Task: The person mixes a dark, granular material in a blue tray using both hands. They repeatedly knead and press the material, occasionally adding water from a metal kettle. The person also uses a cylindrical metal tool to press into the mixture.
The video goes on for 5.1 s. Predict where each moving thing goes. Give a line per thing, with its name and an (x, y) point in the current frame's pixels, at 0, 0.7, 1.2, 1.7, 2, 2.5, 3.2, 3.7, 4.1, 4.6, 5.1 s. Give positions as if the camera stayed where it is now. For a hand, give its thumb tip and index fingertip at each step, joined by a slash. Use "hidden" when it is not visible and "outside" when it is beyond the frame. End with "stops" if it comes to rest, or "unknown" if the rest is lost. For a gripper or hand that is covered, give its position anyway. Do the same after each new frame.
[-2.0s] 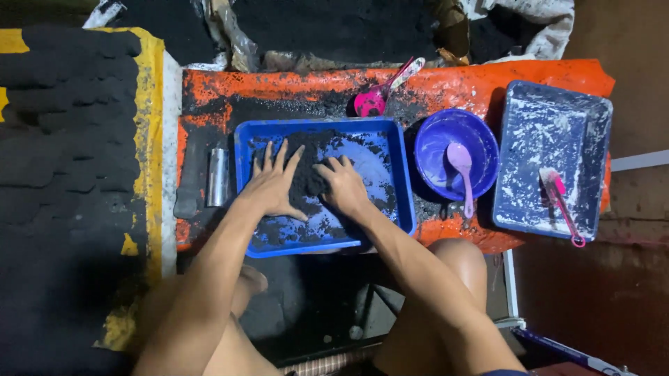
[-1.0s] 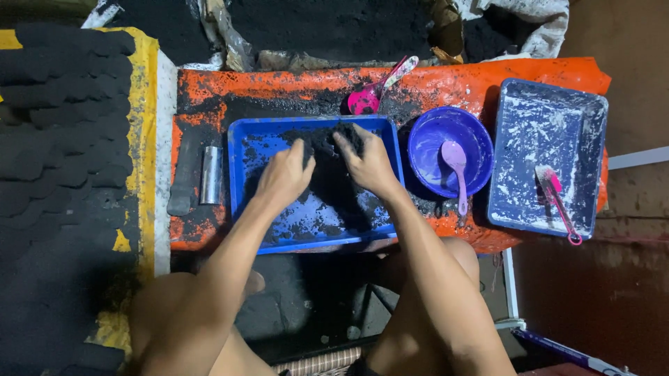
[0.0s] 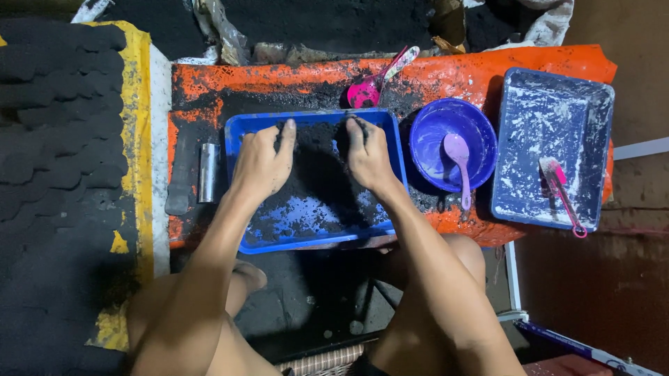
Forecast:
dark granular mixture: (317, 157) (314, 156) (315, 152) (316, 157) (315, 156) (314, 160) (309, 161) (289, 168) (294, 171) (314, 186) (310, 171)
left hand: (293, 127)/(291, 153) (286, 124)/(285, 139) (292, 139)/(290, 128) (288, 126)/(285, 132) (281, 148)/(289, 136) (288, 130)/(285, 146) (280, 141)/(281, 126) (292, 131)/(273, 158) (274, 151)/(279, 127) (315, 203)/(280, 158) (329, 184)/(301, 150)
right hand: (353, 123)/(344, 145) (341, 120)/(343, 142) (332, 132)/(335, 138) (343, 130)/(339, 139) (336, 139)/(336, 123) (339, 141)/(339, 143) (338, 154)/(335, 134) (277, 191)/(293, 136) (307, 181)/(301, 164) (320, 225)/(336, 165) (320, 175)/(310, 158)

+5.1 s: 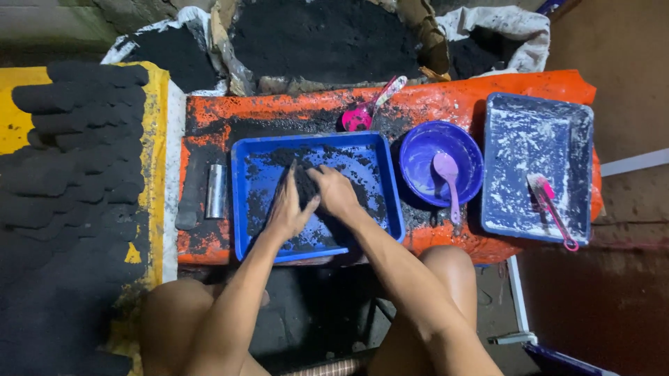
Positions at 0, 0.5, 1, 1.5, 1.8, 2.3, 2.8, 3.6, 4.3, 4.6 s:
dark granular mixture: (305, 186) (328, 161) (329, 166) (318, 172) (309, 175) (301, 172) (300, 173) (302, 171) (300, 172) (300, 179)
left hand: (321, 196)/(296, 166) (348, 217)/(342, 180) (320, 196)/(325, 181) (295, 183)/(292, 163) (284, 165)/(285, 164) (281, 167)/(277, 142) (283, 145)/(280, 165) (288, 157)/(287, 155) (277, 151)/(278, 144) (278, 148)/(277, 147)
right hand: (315, 190)/(306, 175) (318, 154)/(316, 140) (331, 141)/(331, 145) (329, 147)/(329, 143) (321, 143)/(321, 149) (314, 156)/(312, 152) (319, 146)/(318, 162) (315, 147)/(319, 163) (323, 158)/(331, 162) (320, 156)/(321, 163)

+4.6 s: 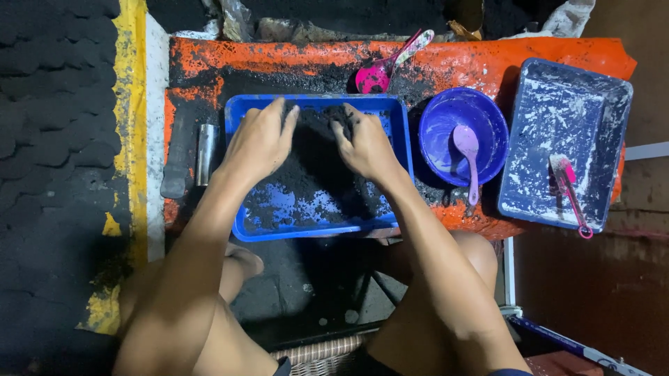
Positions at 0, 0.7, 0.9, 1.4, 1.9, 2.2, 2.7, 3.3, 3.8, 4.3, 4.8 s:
dark granular mixture: (313, 151) (314, 160) (298, 165) (305, 159) (313, 152) (317, 151) (383, 108) (362, 104) (358, 132) (334, 150) (323, 162)
left hand: (290, 113)/(288, 111) (295, 139)/(291, 130) (302, 139)/(294, 125) (292, 152)/(272, 126) (324, 157)/(302, 125) (331, 167)/(309, 126) (369, 216)/(371, 155) (380, 203)/(378, 181) (337, 183)/(335, 173) (299, 173)/(307, 151) (296, 166)/(286, 145)
right hand: (338, 125)/(338, 134) (336, 177)/(356, 132) (286, 199)/(310, 133) (333, 171)/(337, 147) (314, 184)/(318, 145) (322, 157)/(321, 140) (369, 93)/(370, 109) (349, 94)/(349, 110) (355, 111)/(361, 131) (357, 123)/(362, 119) (353, 136)/(354, 123)

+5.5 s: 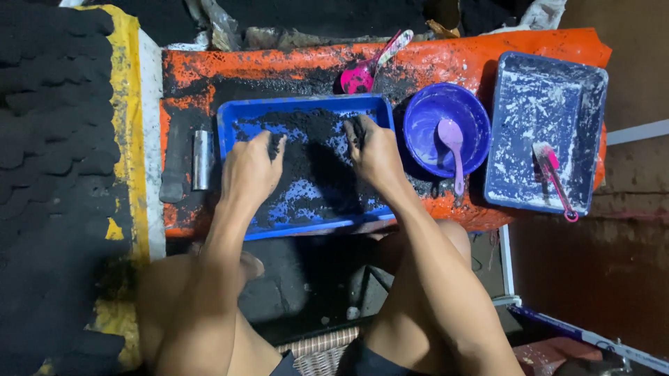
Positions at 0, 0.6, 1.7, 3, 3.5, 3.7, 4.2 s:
dark granular mixture: (314, 155) (306, 150) (312, 147) (313, 156) (307, 158) (302, 158) (298, 163)
left hand: (279, 143)/(273, 159) (283, 150)/(276, 142) (295, 131)/(291, 126) (285, 144)/(287, 135) (280, 144)/(284, 133) (280, 145)/(286, 132) (287, 139)/(281, 135)
right hand: (347, 130)/(351, 139) (323, 143)/(320, 134) (331, 141)/(330, 140) (340, 159)/(339, 142) (327, 204)/(355, 160) (314, 185)/(326, 145) (328, 178)/(319, 167)

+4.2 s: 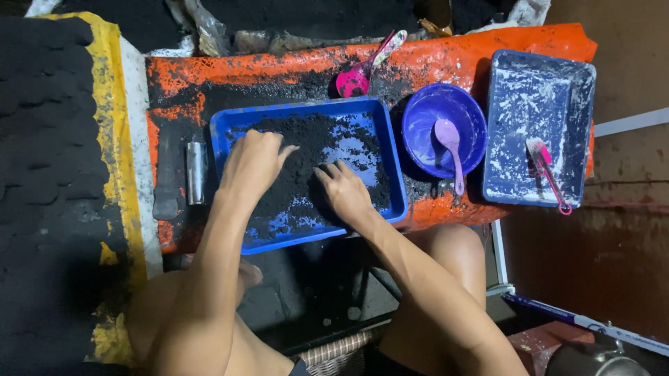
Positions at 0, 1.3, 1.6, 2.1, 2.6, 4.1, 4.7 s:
dark granular mixture: (297, 172) (298, 175) (304, 170) (296, 177) (276, 179) (281, 191) (281, 192)
left hand: (287, 151)/(280, 147) (278, 159)/(264, 150) (271, 160)/(257, 152) (270, 164)/(256, 154) (264, 142)/(245, 135) (268, 143)/(250, 139) (268, 143)/(250, 141)
right hand: (326, 185)/(317, 174) (337, 158)/(325, 144) (367, 199)/(370, 178) (314, 228)/(335, 156) (272, 198)/(286, 135) (322, 177)/(336, 154) (324, 166)/(331, 155)

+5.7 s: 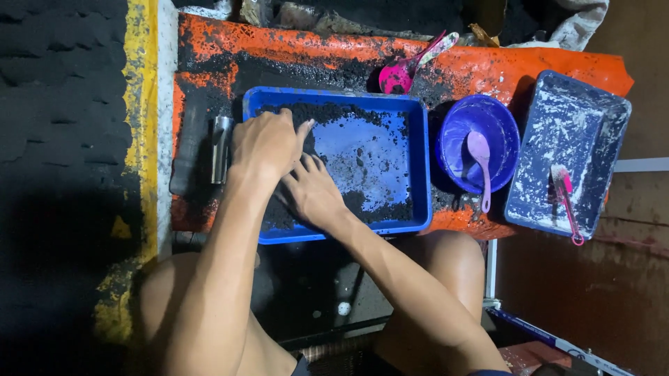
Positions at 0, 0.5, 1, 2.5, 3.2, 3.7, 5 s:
shiny metal tube: (221, 149) (221, 149) (221, 149) (221, 149) (221, 149) (234, 123) (297, 107)
dark granular mixture: (293, 175) (316, 184) (316, 183) (301, 166) (298, 167) (311, 171) (308, 182)
left hand: (310, 127)/(285, 119) (313, 130)/(290, 124) (315, 131)/(290, 124) (293, 117)/(267, 111) (223, 127)/(214, 119) (251, 135)/(222, 115) (308, 123)/(282, 96)
right hand: (283, 194)/(280, 172) (339, 163)/(357, 136) (328, 167)/(364, 128) (308, 146)/(307, 140) (314, 148)/(312, 140) (338, 168)/(331, 150) (372, 157)/(393, 133)

